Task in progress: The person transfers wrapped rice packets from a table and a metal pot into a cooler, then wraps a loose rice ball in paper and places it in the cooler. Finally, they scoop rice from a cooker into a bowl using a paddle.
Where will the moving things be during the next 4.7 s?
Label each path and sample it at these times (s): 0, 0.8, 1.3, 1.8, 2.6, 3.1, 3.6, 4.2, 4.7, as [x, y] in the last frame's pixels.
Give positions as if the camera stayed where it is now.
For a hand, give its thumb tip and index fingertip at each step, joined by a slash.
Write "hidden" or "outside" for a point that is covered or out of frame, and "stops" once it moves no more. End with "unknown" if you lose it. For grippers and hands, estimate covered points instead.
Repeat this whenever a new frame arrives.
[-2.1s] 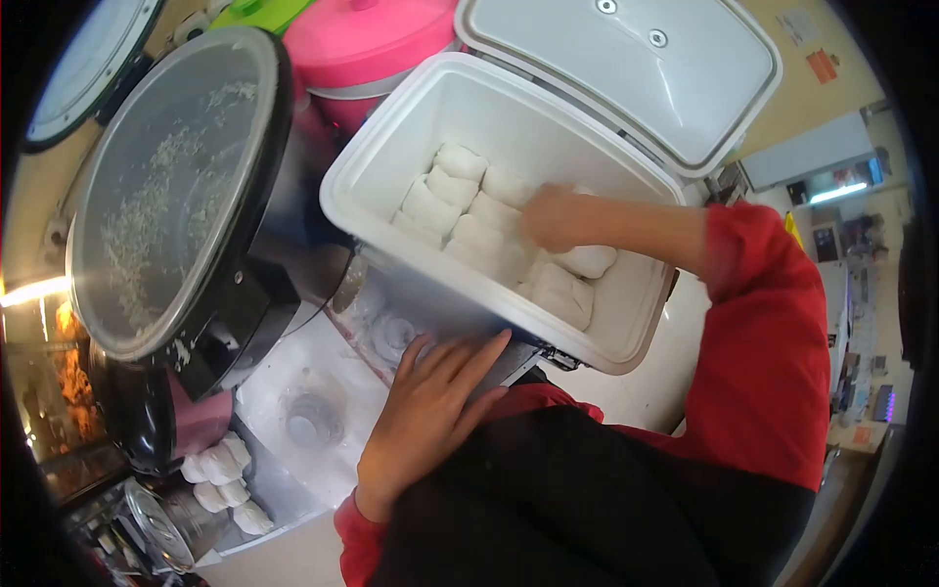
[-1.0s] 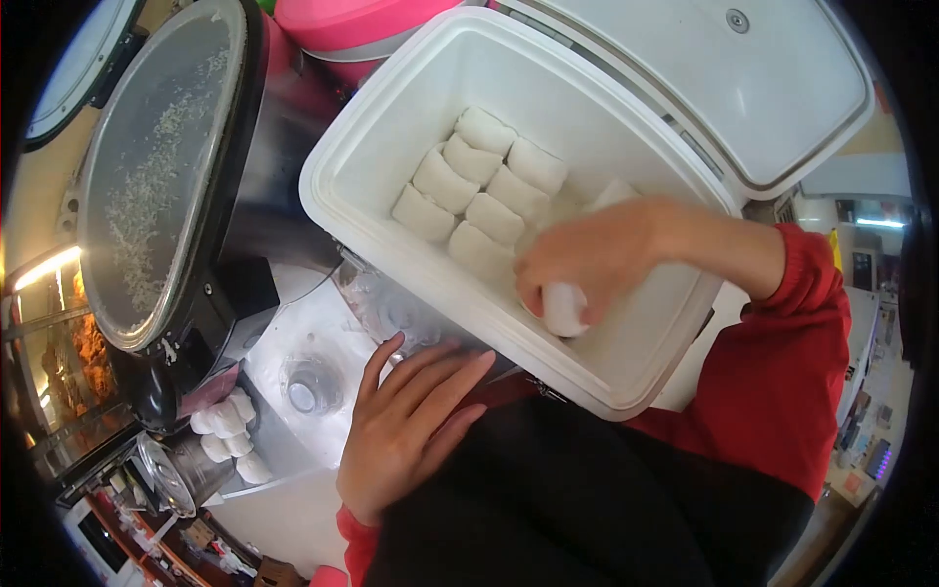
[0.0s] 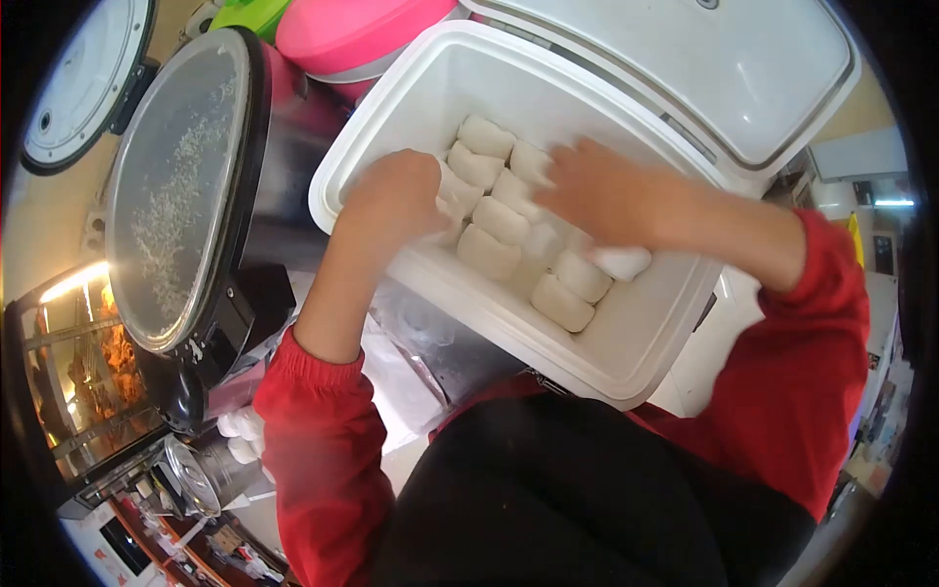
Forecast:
white wrapped rice packet: [443, 205] [438, 229] [438, 229] [438, 229] [438, 229] [438, 229] hidden hidden hidden
white wrapped rice packet: [621, 260] [434, 142] [456, 154] [478, 166] [449, 188] [475, 176] [464, 201] hidden hidden
white wrapped rice packet: [635, 227] [635, 227] [635, 227] [635, 227] [473, 133] [495, 150] [495, 150] hidden hidden
white wrapped rice packet: [562, 302] [562, 302] [562, 302] [562, 302] [562, 302] [562, 302] [586, 290] [546, 189] [477, 156]
left hand: [436, 226]/[423, 196] [437, 218]/[415, 145] [441, 200]/[445, 137] [445, 198]/[459, 152] [450, 184]/[452, 131] [473, 181]/[481, 134] [475, 182]/[483, 138] [478, 184]/[484, 142] [480, 197]/[472, 137]
right hand: [591, 237]/[547, 198] [439, 182]/[435, 117] [434, 192]/[424, 160] [486, 195]/[472, 154] [496, 163]/[471, 109] [555, 221]/[520, 161] [579, 324]/[516, 294] [580, 195]/[502, 154] [499, 120]/[465, 102]

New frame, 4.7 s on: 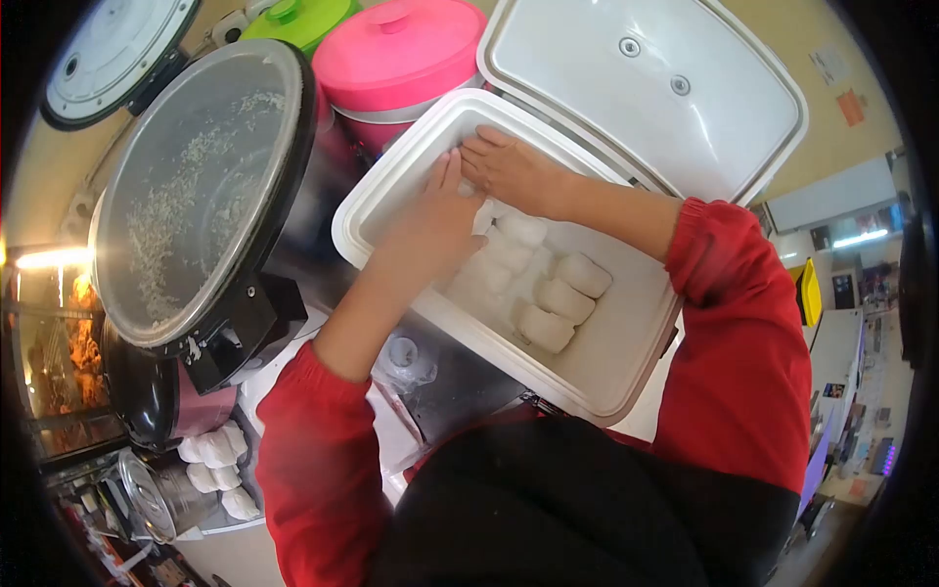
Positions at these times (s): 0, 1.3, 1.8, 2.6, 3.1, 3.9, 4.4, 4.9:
white wrapped rice packet: [546, 329] [546, 329] [546, 329] [523, 331] [500, 200] [470, 189] hidden hidden
white wrapped rice packet: [565, 301] [547, 310] [463, 256] [437, 252] hidden hidden hidden hidden
white wrapped rice packet: [584, 274] [584, 274] [584, 274] [584, 274] [584, 274] [545, 260] [459, 146] [453, 173]
left hand: [478, 241]/[475, 188] [464, 200]/[458, 173] [352, 186]/[332, 148] [444, 252]/[448, 222] [446, 248]/[422, 163] [473, 196]/[458, 174] [464, 205]/[444, 172] [472, 209]/[419, 150]
right hand: [498, 176]/[471, 157] [556, 326]/[504, 327] [481, 258]/[423, 240] [551, 354]/[514, 306] [507, 241]/[482, 188] [570, 281]/[540, 271] [532, 199]/[462, 169] [464, 157]/[473, 129]

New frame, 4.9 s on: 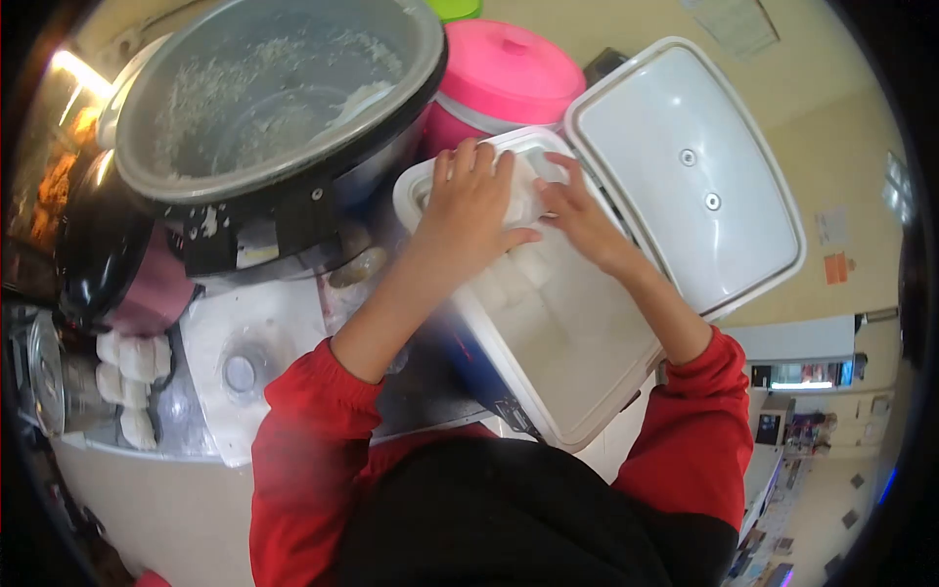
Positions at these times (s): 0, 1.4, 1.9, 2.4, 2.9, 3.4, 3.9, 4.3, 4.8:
white wrapped rice packet: [138, 429] [163, 425] [353, 505] [534, 347] hidden hidden hidden hidden hidden
white wrapped rice packet: [110, 382] [110, 382] [114, 398] [201, 377] [488, 263] [604, 275] [522, 318] hidden hidden
left hand: [530, 225]/[516, 158] [125, 425]/[114, 414] [120, 404]/[116, 394] [141, 380]/[153, 344] [496, 346]/[418, 213] [588, 317]/[626, 221] [199, 374]/[179, 351] [131, 397]/[134, 406] [136, 377]/[117, 405]
right hand: [538, 183]/[545, 164] [167, 432]/[177, 409] [385, 533]/[444, 472] [533, 364]/[542, 334] [486, 363]/[478, 354] [627, 294]/[602, 231] [510, 322]/[520, 285] [543, 312]/[542, 301] [486, 285]/[471, 218]

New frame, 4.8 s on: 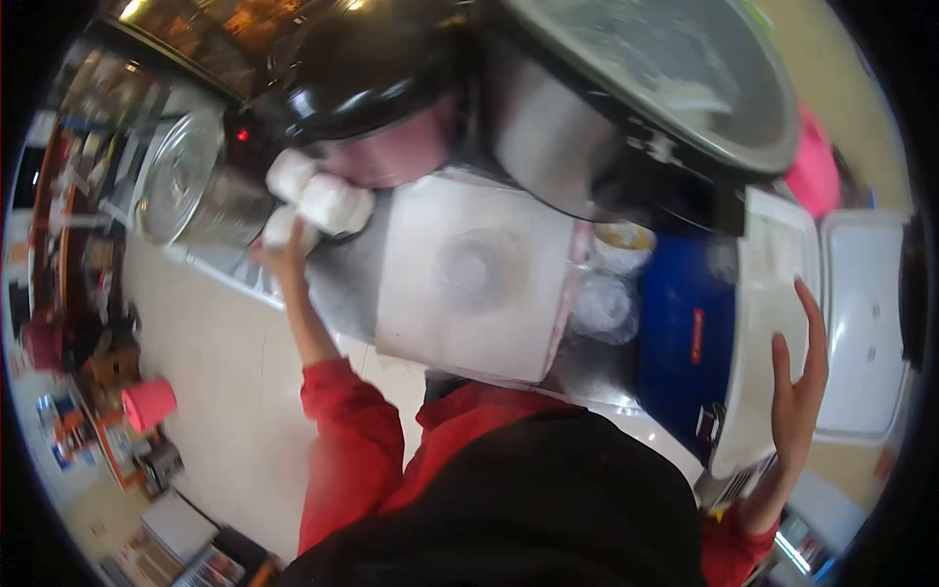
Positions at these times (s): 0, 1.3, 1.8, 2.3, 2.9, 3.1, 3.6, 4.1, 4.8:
white wrapped rice packet: [333, 203] [333, 203] [327, 210] [823, 400] [774, 351] [779, 357] [792, 374] [805, 391] hidden
left hand: [299, 219]/[255, 237] [292, 214]/[296, 218] [319, 207]/[314, 217] [796, 461]/[813, 335] [691, 377]/[713, 362] [707, 385]/[720, 366] [760, 365]/[755, 344] [728, 390]/[740, 373] [704, 375]/[709, 367]
right hand: [783, 336]/[800, 286] [730, 345]/[744, 329] [732, 354]/[737, 334] [795, 472]/[836, 378] [766, 363]/[787, 342] [747, 358]/[764, 338] [730, 356]/[750, 334] [795, 409]/[820, 388] [753, 374]/[771, 356]

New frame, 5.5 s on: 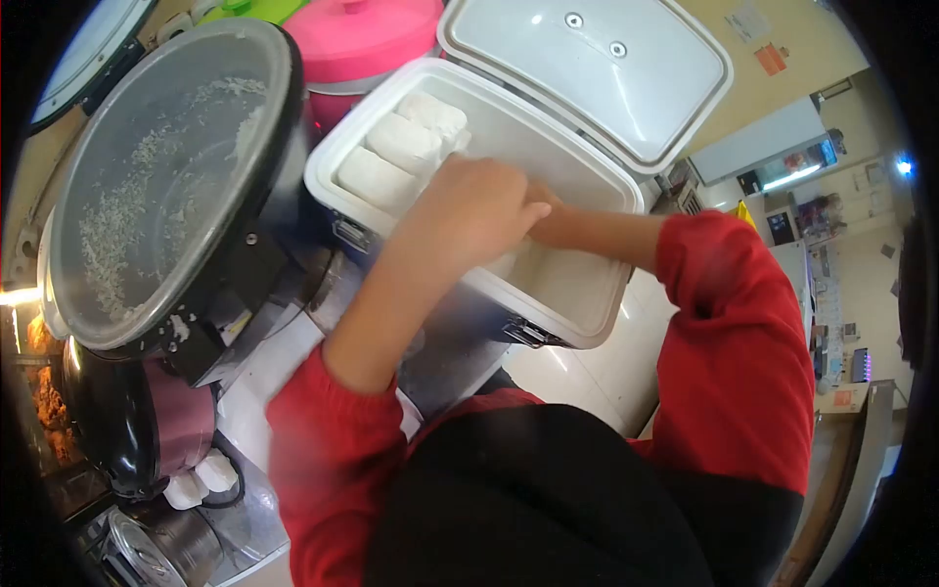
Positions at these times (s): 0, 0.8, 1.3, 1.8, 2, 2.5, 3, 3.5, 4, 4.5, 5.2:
left hand: [536, 221]/[522, 199] [480, 204]/[459, 206] [480, 209]/[465, 188] [478, 209]/[466, 189] [485, 216]/[473, 195] [476, 216]/[466, 203] [472, 211]/[464, 199] [251, 486]/[228, 485] [304, 478]/[250, 452] [305, 449]/[238, 425] [329, 514]/[319, 498]
right hand: [513, 236]/[499, 200] [516, 295]/[529, 290] [536, 248]/[547, 226] [548, 239]/[546, 237] [555, 243]/[552, 240] [537, 288]/[525, 289] [526, 311]/[521, 312] [532, 292]/[487, 242] [371, 378]/[350, 328] [306, 461]/[271, 415] [286, 432]/[268, 406]

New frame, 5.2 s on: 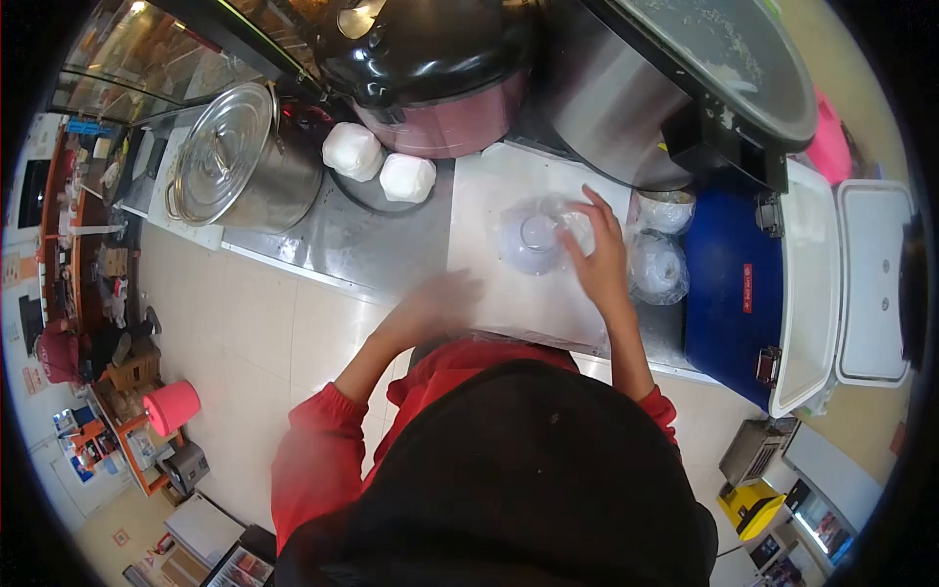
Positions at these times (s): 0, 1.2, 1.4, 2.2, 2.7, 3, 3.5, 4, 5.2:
clear plastic rice mold: [534, 236] [662, 336] stops
white wrapping paper sheet: [531, 252] [531, 252] [532, 259] [526, 306] [517, 305] [524, 313] [521, 310] [524, 328] [524, 328]
white wrapping paper sheet: hidden hidden hidden [545, 224] [545, 224] [545, 224] [550, 222] [535, 214] [532, 279]
left hand: [465, 317]/[479, 298] [470, 296]/[473, 292] [465, 301]/[473, 296] [460, 258]/[460, 254] [435, 237]/[432, 234] [453, 307]/[460, 302] [502, 189]/[491, 190] [480, 198]/[481, 192] [494, 287]/[511, 259]
right hand: [559, 233]/[572, 204] [504, 256]/[503, 244] [485, 228]/[481, 216] [593, 306]/[594, 304] [597, 284]/[611, 276] [516, 315]/[528, 277] [520, 309]/[529, 265] [560, 221]/[572, 201] [541, 310]/[546, 281]

